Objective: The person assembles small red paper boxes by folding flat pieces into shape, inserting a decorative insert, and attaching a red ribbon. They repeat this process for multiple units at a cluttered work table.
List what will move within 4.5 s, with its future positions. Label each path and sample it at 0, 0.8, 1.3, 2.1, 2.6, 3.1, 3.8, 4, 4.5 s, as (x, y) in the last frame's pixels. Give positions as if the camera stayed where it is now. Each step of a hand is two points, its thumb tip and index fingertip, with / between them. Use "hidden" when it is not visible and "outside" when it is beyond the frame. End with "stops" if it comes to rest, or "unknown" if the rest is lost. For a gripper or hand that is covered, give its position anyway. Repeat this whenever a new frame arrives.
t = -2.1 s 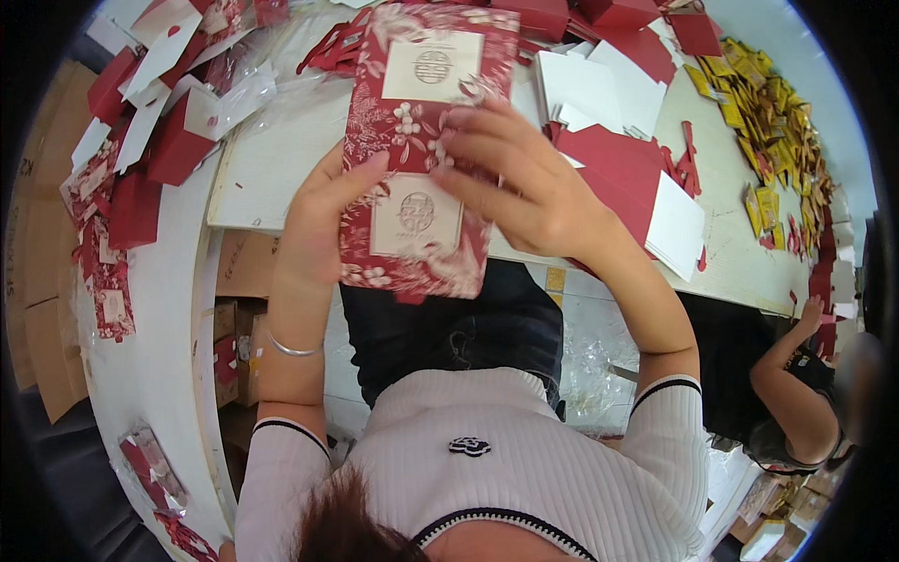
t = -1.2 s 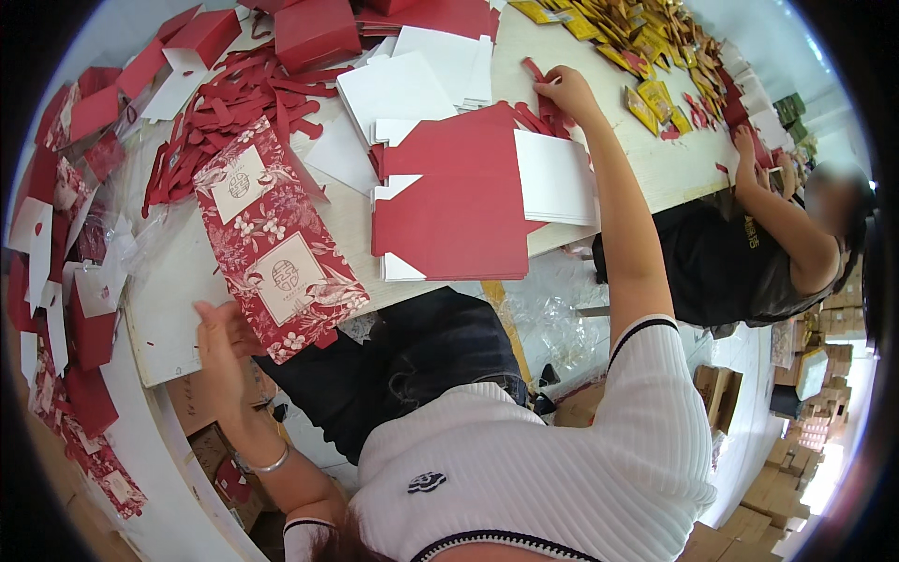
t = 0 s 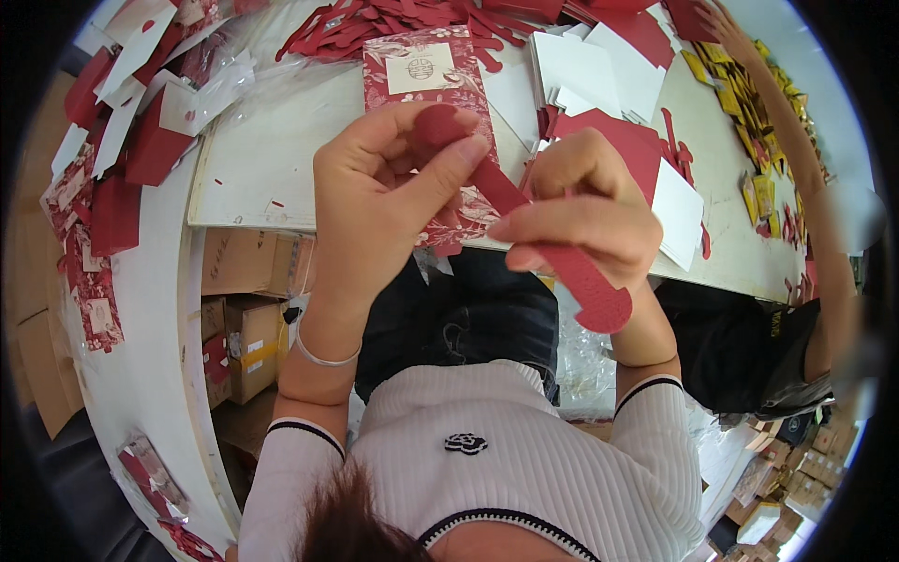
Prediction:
red floral paper box: (426, 119) (426, 119) (426, 119) (431, 143) (432, 142) (432, 141) (433, 142) stops
red paper handle strip: (520, 214) (489, 169) (470, 80) (451, 109) (444, 114) stops
left hand: (472, 143)/(469, 119) (462, 190)/(462, 166) (361, 172)/(371, 182) (440, 173)/(444, 144) (440, 170)/(441, 148) (440, 166)/(443, 146) (441, 166)/(442, 144) (399, 155)/(433, 135) (430, 137)/(434, 131)
right hand: (517, 258)/(513, 211) (496, 187)/(497, 144) (491, 93)/(484, 81) (460, 119)/(450, 106) (457, 118)/(449, 108) (460, 119)/(452, 109) (459, 120)/(449, 107) (469, 124)/(450, 109) (448, 111)/(440, 106)

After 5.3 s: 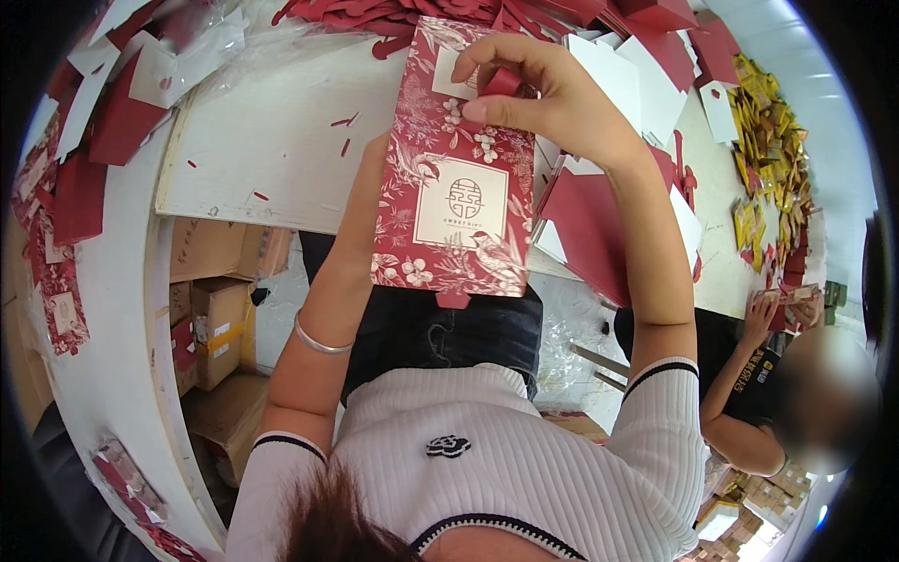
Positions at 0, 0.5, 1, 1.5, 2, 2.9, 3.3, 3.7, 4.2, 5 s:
red floral paper box: (458, 162) (479, 98) (685, 135) (771, 178) (771, 178) (771, 178) (771, 178) (771, 178) (771, 178) hidden
red floral paper box: (597, 225) (597, 225) (597, 225) (597, 225) (607, 211) (783, 200) (715, 138) (662, 146) (626, 101) (677, 76)
left hand: (455, 145)/(462, 129) (432, 76)/(425, 5) (657, 3)/outside unknown
right hand: (469, 103)/(465, 86) (525, 6)/outside (718, 145)/(727, 104) (644, 138)/(657, 120) (628, 157)/(642, 143) (833, 230)/(829, 138) (738, 175)/(754, 109) (689, 183)/(691, 85) (724, 182)/(769, 111) (714, 151)/(721, 130)

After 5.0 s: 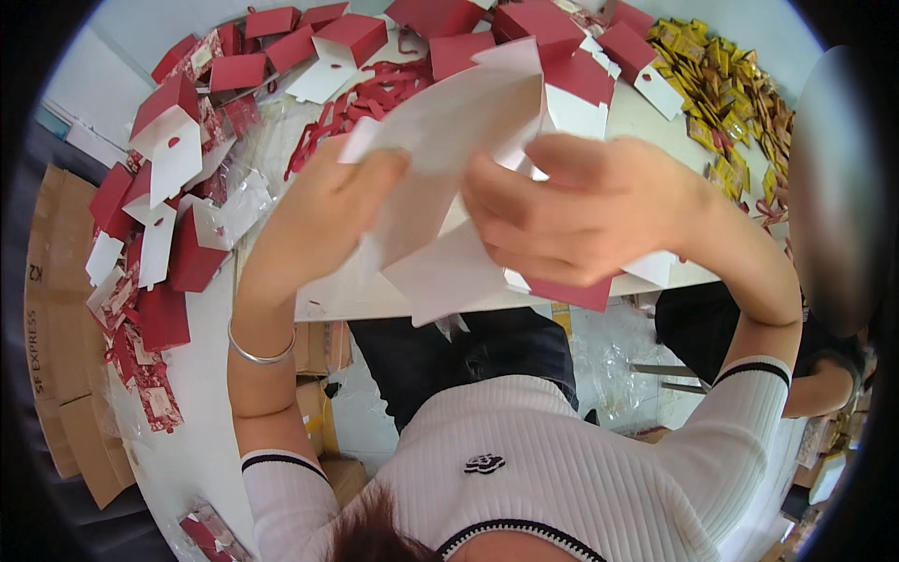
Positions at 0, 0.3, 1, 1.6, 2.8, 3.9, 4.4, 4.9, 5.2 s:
red floral paper box: (449, 183) (490, 131) (519, 118) (552, 234) (502, 184) (468, 176) (475, 148) (464, 149) (479, 224)
left hand: (405, 172)/(408, 179) (395, 112)/(430, 109) (512, 231)/(344, 68) (503, 257)/(507, 114) (419, 214)/(395, 104) (426, 197)/(413, 168) (490, 233)/(463, 200) (449, 233)/(390, 145) (350, 239)/(369, 201)
right hand: (516, 192)/(496, 186) (552, 160)/(568, 124) (571, 174)/(560, 25) (547, 123)/(465, 110) (532, 180)/(558, 80) (510, 182)/(503, 142) (555, 144)/(542, 84) (545, 214)/(577, 92) (513, 207)/(518, 177)

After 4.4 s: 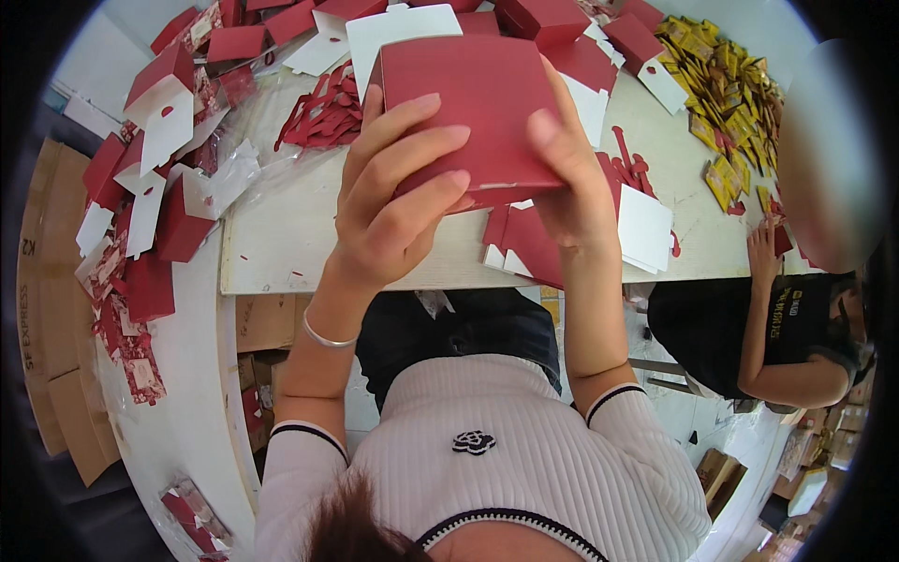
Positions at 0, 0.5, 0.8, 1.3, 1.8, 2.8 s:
red floral paper box: (464, 115) (456, 122) (464, 196) (440, 216) (438, 198) (446, 189)
red paper handle strip: (624, 152) (624, 152) (624, 152) (624, 152) (633, 157) (565, 129)
left hand: (475, 205)/(447, 167) (435, 207)/(381, 116) (333, 207)/(357, 170) (424, 223)/(428, 204) (407, 207)/(422, 207) (486, 168)/(510, 169)
right hand: (547, 115)/(540, 60) (534, 187)/(575, 68) (502, 180)/(507, 150) (479, 249)/(448, 216) (627, 150)/(639, 156) (557, 159)/(553, 147)

